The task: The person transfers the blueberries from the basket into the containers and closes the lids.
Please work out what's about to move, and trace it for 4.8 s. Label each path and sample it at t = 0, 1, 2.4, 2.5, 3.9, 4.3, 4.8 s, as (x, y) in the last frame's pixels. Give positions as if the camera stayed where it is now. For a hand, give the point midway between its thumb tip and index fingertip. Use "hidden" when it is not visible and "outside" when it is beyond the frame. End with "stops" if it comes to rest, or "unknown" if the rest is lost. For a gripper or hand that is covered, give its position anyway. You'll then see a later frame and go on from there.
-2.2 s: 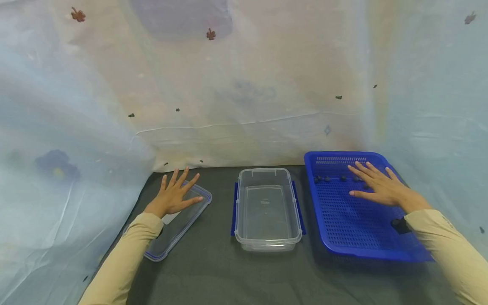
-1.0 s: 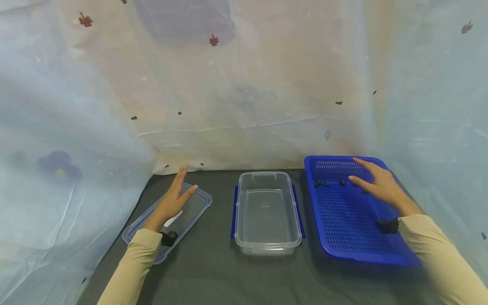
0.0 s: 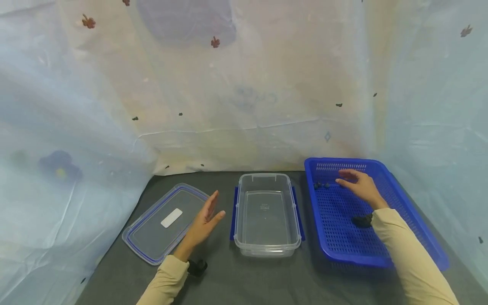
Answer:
dark blueberry: (327, 186) (327, 186) (328, 182) (328, 181) (292, 163) (268, 165) (256, 172)
left hand: (217, 203) (237, 222) (243, 219) (243, 218) (248, 213) (248, 212) unknown
right hand: (337, 177) (327, 183) (327, 183) (327, 182) (290, 163) (266, 165) (253, 173)

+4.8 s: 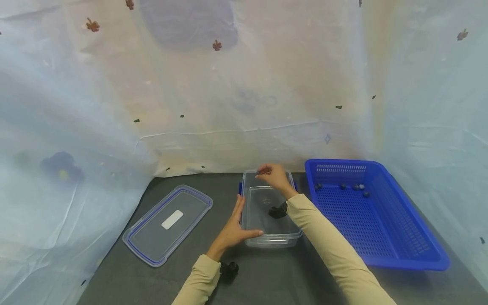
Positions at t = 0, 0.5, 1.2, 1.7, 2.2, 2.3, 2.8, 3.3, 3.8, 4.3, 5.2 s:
dark blueberry: (258, 173) (252, 188) (254, 195) stops
right hand: (254, 175) (250, 189) (252, 195) (250, 190) (251, 179) (253, 177) (263, 167) (285, 158) (310, 156) (320, 167) (317, 184)

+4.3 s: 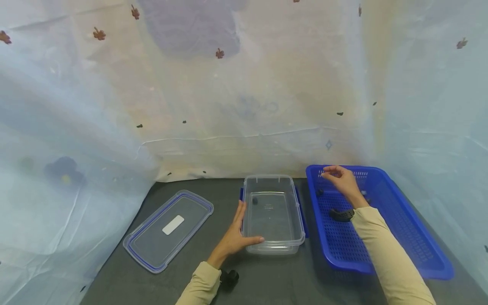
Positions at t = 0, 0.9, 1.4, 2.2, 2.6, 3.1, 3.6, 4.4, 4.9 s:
dark blueberry: (321, 191) (321, 191) (321, 191) (322, 189) (324, 182) (323, 176) (317, 167) (280, 166) (263, 173)
right hand: (321, 173) (319, 190) (319, 193) (321, 190) (323, 183) (322, 177) (315, 168) (277, 167) (260, 175)

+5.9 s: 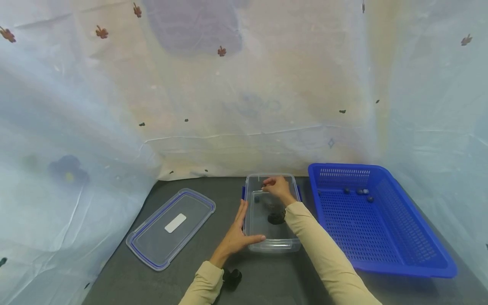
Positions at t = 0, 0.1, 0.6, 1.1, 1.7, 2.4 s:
dark blueberry: (263, 186) (263, 187) (261, 195) stops
right hand: (261, 187) (260, 188) (258, 196) (259, 198) (261, 189) (267, 171)

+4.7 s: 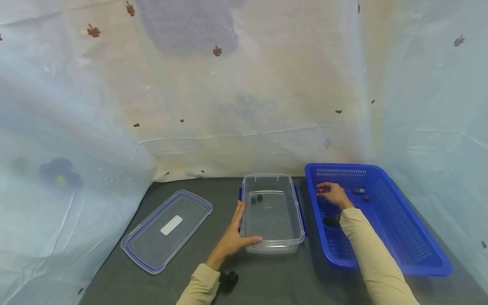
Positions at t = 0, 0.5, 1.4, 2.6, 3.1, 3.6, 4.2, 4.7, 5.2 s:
dark blueberry: (317, 193) (318, 193) (317, 192) (317, 172) (304, 166) (285, 165) (265, 176) (262, 185) (264, 195)
right hand: (315, 192) (314, 195) (315, 193) (316, 173) (303, 167) (282, 166) (263, 178) (260, 187) (263, 196)

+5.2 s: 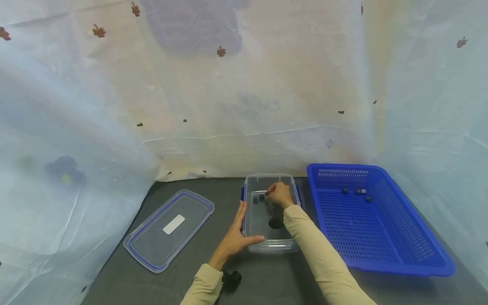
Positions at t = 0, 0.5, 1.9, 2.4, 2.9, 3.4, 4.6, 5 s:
right hand: (265, 196) (265, 199) (261, 182) (278, 172) (297, 165) (324, 166) (348, 179) (346, 188)

